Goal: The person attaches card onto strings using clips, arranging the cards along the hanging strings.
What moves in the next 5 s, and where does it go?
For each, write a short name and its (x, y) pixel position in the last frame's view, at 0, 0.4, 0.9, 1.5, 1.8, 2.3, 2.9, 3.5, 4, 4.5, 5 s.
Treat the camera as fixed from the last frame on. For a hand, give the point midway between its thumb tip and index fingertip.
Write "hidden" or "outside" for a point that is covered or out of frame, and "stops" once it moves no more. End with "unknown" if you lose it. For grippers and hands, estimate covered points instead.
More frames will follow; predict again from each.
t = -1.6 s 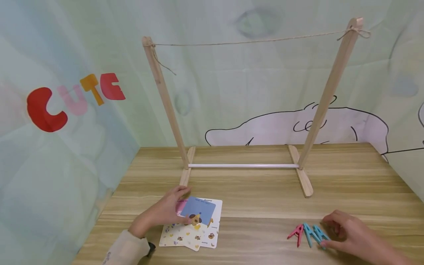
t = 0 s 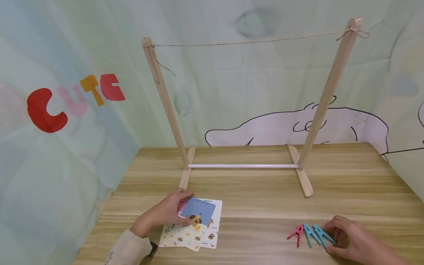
blue and cream dog card: (195, 223) (194, 223) (195, 223) (195, 223) (195, 223) (194, 223) (194, 222) (192, 220) (191, 218) (191, 217) (192, 212)
blue clothespin: (323, 235) (322, 235) (322, 234) (322, 233) (323, 233) (323, 233) (323, 232) (324, 230) (324, 229) (326, 228) (325, 223)
right hand: (314, 237) (314, 236) (316, 235) (316, 233) (313, 236) (313, 238) (316, 236) (319, 232) (320, 231) (320, 230) (321, 225)

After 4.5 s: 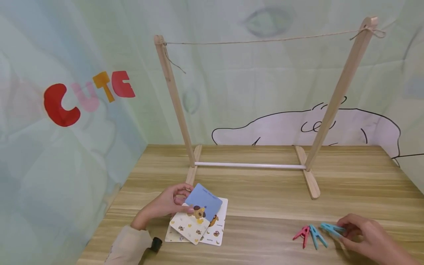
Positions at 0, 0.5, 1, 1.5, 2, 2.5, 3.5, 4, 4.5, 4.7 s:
blue and cream dog card: (197, 213) (199, 208) (199, 200) (198, 193) (199, 184) (201, 175) (203, 161) (202, 154) (201, 150) (201, 147)
blue clothespin: (333, 230) (332, 225) (331, 219) (328, 211) (324, 197) (320, 186) (316, 168) (314, 159) (312, 151) (309, 147)
left hand: (187, 200) (186, 197) (185, 191) (184, 186) (183, 180) (185, 171) (186, 158) (184, 152) (183, 147) (184, 144)
right hand: (327, 231) (328, 227) (326, 221) (324, 211) (321, 198) (317, 187) (312, 168) (311, 160) (310, 152) (308, 148)

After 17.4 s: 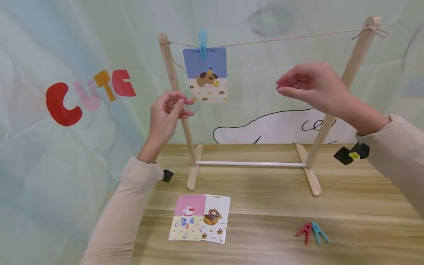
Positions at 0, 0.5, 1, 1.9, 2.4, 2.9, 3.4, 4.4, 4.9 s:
left hand: (178, 99) (177, 105) (178, 112) (172, 130) (168, 138) (167, 142) (166, 150) (170, 170) (172, 182)
right hand: (270, 91) (286, 99) (300, 108) (314, 129) (321, 140) (327, 150) (329, 163) (332, 195) (328, 208)

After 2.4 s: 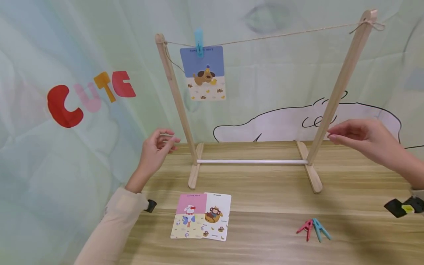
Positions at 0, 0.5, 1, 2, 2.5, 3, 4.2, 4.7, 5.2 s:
left hand: (168, 137) (167, 141) (166, 149) (170, 169) (173, 181) (174, 189) (178, 197) stops
right hand: (321, 136) (326, 146) (329, 159) (332, 192) (328, 205) (322, 214) (311, 226) stops

